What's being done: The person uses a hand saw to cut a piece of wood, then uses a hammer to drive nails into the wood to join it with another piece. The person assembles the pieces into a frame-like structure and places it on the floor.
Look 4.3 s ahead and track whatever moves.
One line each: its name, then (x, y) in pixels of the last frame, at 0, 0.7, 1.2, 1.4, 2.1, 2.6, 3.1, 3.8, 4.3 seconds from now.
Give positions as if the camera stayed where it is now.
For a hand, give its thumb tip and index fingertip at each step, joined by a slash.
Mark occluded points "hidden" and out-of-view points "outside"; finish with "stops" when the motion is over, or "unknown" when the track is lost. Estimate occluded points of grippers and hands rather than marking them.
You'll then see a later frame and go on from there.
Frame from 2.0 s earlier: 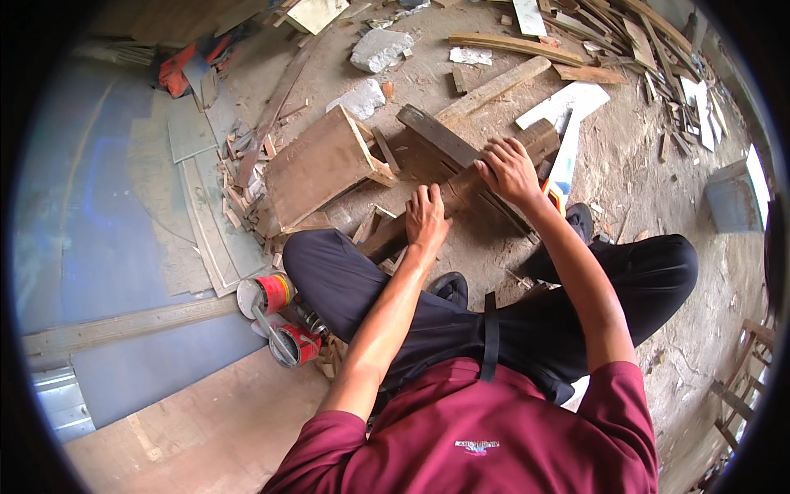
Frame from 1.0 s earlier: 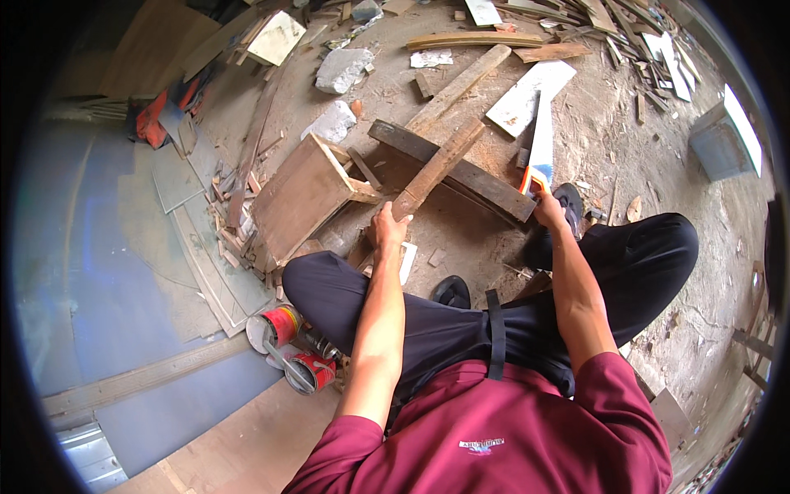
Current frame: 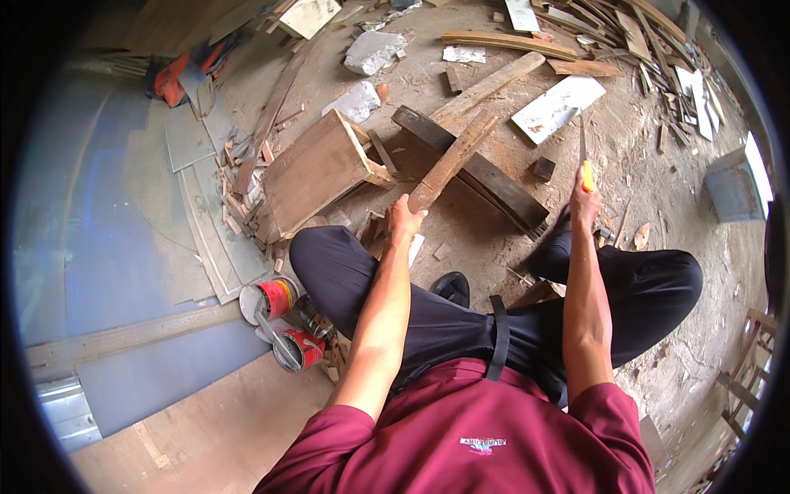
long wooden beam: (423, 195) (432, 197) (434, 200) (440, 199) (444, 199) (442, 200) (440, 197) (432, 192) (438, 201)
hand saw with orange handle: (585, 154) (472, 232) (472, 236) (478, 238) (469, 211) (478, 238) (473, 232) (458, 211) (471, 237)
left hand: (427, 211)/(409, 197) (439, 206)/(423, 197) (421, 187)/(420, 203) (428, 188)/(424, 207) (428, 192)/(423, 206) (427, 190)/(421, 205) (427, 190)/(422, 204) (421, 182)/(417, 196) (426, 191)/(421, 206)
right hand: (578, 170)/(582, 188) (491, 262)/(514, 277) (492, 275)/(515, 284) (500, 284)/(521, 289) (502, 235)/(515, 239) (503, 290)/(517, 293) (494, 276)/(508, 284) (479, 248)/(493, 257) (488, 282)/(505, 291)

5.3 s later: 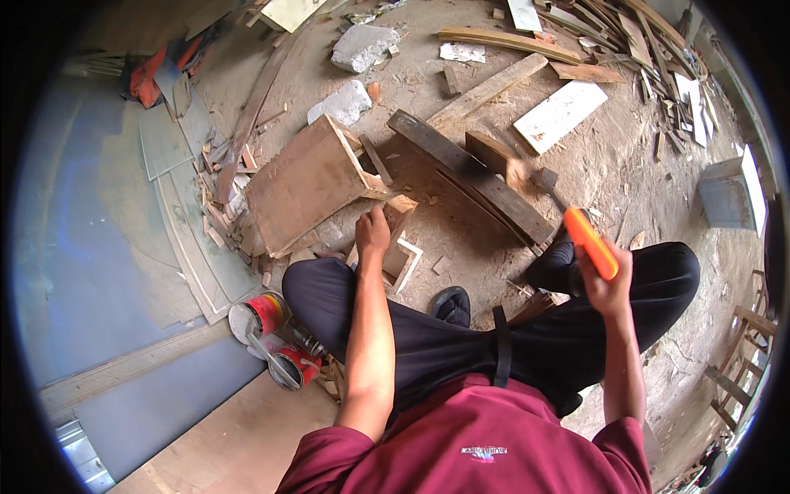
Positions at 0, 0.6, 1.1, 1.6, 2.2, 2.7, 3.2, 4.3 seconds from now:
long wooden beam: (390, 222) (396, 213) (414, 215) (392, 269) (260, 332) (263, 384) (291, 328) (406, 293)
hand saw with orange handle: (568, 212) (592, 154) (588, 170) stops
short wooden offcut: (496, 157) (496, 157) (502, 158) (501, 154) (432, 192) (460, 203) (552, 94) hidden
left hand: (374, 204)/(379, 215) (384, 191)/(388, 202) (402, 195)/(401, 212) (399, 215)/(404, 216) (170, 365)/(167, 323) (192, 405)/(189, 368) (178, 345)/(193, 298) (304, 270)/(365, 234)
right hand: (579, 248)/(582, 248) (569, 185)/(586, 183) (508, 182)/(519, 158) (504, 177)/(516, 151) (441, 225)/(441, 186) (467, 239)/(479, 201) (556, 124)/(568, 113) (605, 196)/(609, 208)

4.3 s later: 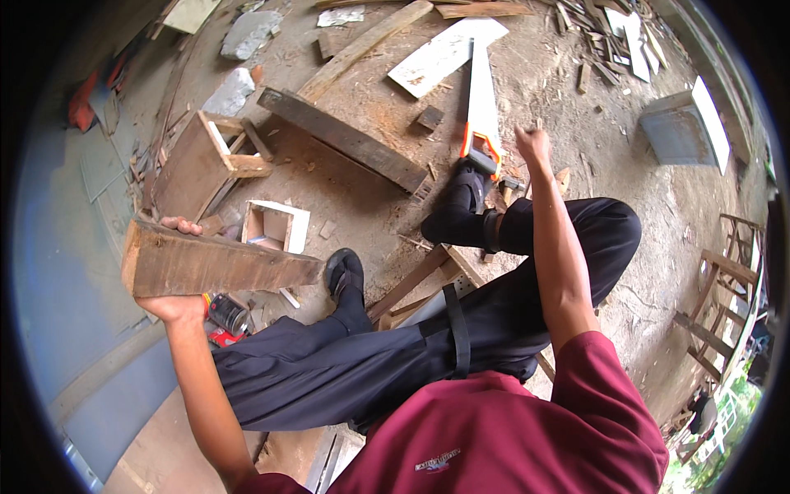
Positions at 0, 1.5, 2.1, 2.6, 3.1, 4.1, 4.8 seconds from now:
long wooden beam: (216, 263) (260, 185) (274, 171) (275, 173) (299, 159) (312, 161) (330, 141)
claw hammer with wooden handle: (509, 190) (522, 103) (147, 245) hidden hidden hidden (276, 140)
left hand: (133, 258)/(168, 221) (292, 169)/(242, 165) (305, 166)/(252, 151) (303, 172)/(253, 155) (323, 168)/(272, 146) (343, 166)/(280, 141) (358, 139)/(298, 118)
right hand: (507, 132)/(516, 145) (518, 76)/(519, 83) (323, 170)/(332, 145) (178, 29)/(263, 75) (274, 58)/(303, 79) outside/(411, 39) (433, 116)/(466, 127)

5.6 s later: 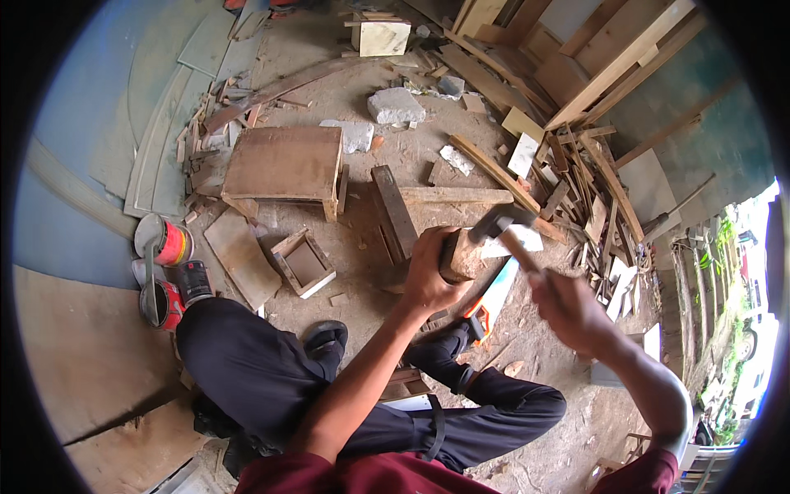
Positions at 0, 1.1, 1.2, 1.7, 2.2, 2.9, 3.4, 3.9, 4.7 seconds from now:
long wooden beam: (457, 258) (449, 243) (442, 236) (416, 226) (421, 229) (434, 233) (431, 238) stops
claw hammer with wooden handle: (521, 253) (516, 253) (512, 249) (529, 252) (533, 226) (533, 235) (511, 256) (561, 236) (522, 258)
left hand: (466, 271)/(458, 231) (460, 255)/(445, 214) (456, 250)/(445, 212) (431, 214)/(431, 184) (435, 222)/(437, 193) (449, 231)/(450, 205) (445, 235)/(448, 209) (441, 234)/(444, 206) (441, 240)/(447, 209)
right hand: (543, 278)/(547, 295) (544, 261)/(536, 286) (532, 265)/(528, 292) (552, 248)/(526, 271) (549, 253)/(533, 290) (551, 271)/(545, 279) (531, 278)/(525, 312) (588, 249)/(569, 291) (544, 273)/(534, 309)

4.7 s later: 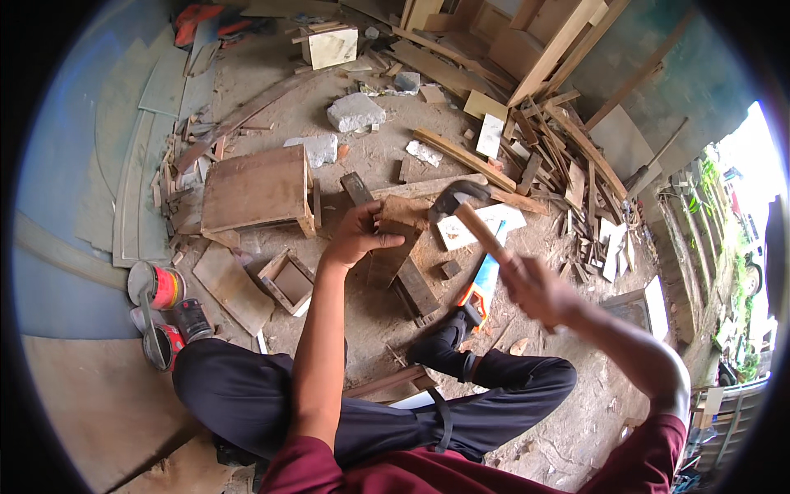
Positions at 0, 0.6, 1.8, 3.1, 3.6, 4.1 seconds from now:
long wooden beam: (395, 238) (365, 231) (390, 240) (395, 238) (397, 235) (399, 244)
claw hammer with wooden handle: (484, 237) (500, 276) (547, 165) (638, 207) (480, 244) (486, 252)
left hand: (403, 236)/(404, 205) (372, 228)/(368, 195) (394, 239)/(392, 206) (403, 238)/(399, 206) stops
right hand: (509, 247)/(508, 284) (511, 300)/(507, 300) (555, 223)/(530, 274) (604, 231)/(562, 265) (517, 273)/(515, 315) (515, 288)/(518, 329)

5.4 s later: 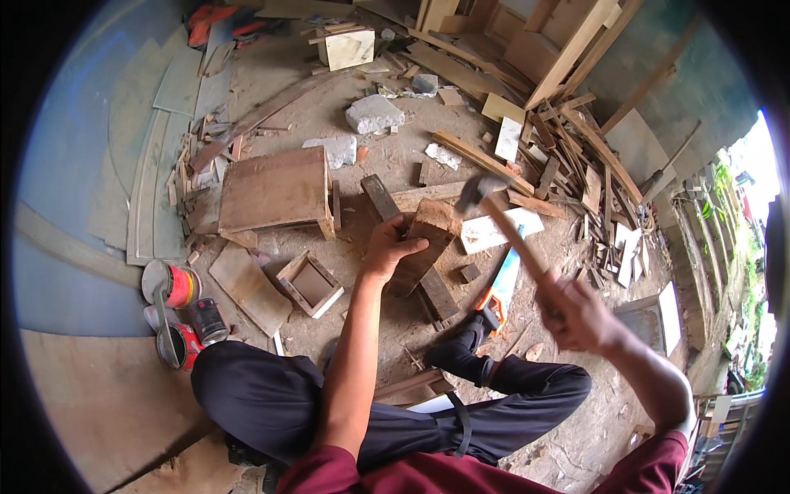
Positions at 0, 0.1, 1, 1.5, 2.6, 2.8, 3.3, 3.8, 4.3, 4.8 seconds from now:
long wooden beam: (423, 245) (421, 244) (425, 244) (445, 247) (434, 260) (438, 261) (411, 250) (399, 250) (427, 220) (380, 219)
claw hammer with wooden handle: (513, 237) (591, 161) (663, 136) (549, 239) (517, 264) (702, 198) (532, 249) (496, 233) (482, 198) (489, 192)
left hand: (427, 243)/(424, 218) (424, 243)/(421, 220) (425, 246)/(424, 220) (445, 254)/(443, 226) (431, 262)/(431, 236) (435, 265)/(435, 237) (408, 238)/(402, 218) (423, 196)/(395, 179) (447, 122)/(430, 116) (381, 203)/(377, 176)
right hand: (554, 266)/(552, 308) (605, 213)/(584, 260) (651, 235)/(609, 271) (578, 277)/(562, 322) (558, 293)/(548, 331) (686, 258)/(632, 291) (547, 275)/(541, 308) (497, 234)/(502, 258) (495, 196)/(477, 225) (497, 213)/(502, 223)

